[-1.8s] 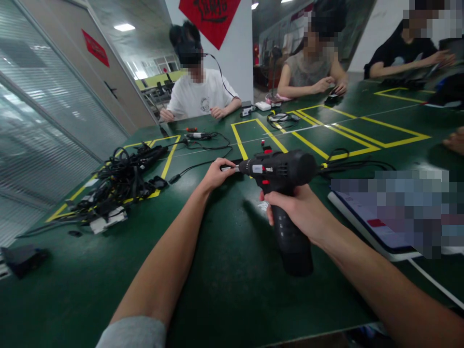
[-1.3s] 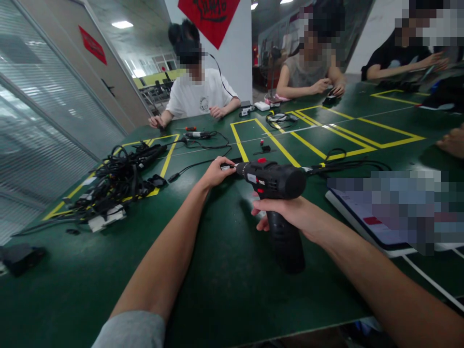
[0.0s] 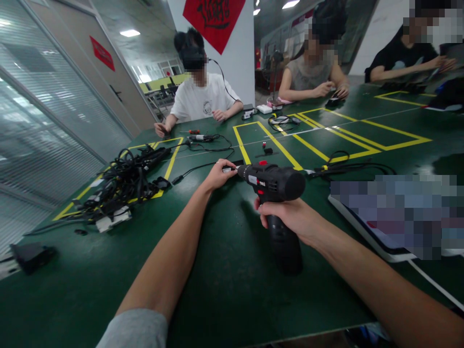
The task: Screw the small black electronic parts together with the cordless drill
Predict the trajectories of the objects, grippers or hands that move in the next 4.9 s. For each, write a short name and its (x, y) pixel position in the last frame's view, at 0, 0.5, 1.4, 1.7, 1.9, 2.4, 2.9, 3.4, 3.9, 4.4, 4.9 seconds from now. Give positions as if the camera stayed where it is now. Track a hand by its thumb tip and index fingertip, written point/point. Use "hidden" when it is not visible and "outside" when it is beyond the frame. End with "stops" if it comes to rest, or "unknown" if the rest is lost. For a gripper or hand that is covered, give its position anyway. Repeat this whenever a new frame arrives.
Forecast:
black cordless drill: (277, 198) (279, 197) (278, 196) (278, 197) (279, 196) (278, 196) (265, 186) (265, 188) (268, 189) stops
right hand: (258, 212)/(255, 209) (259, 210)/(259, 209) (259, 208)/(258, 207) (259, 208)/(258, 208) (260, 209)/(259, 208) (260, 208)/(258, 207) (250, 199)/(253, 196) stops

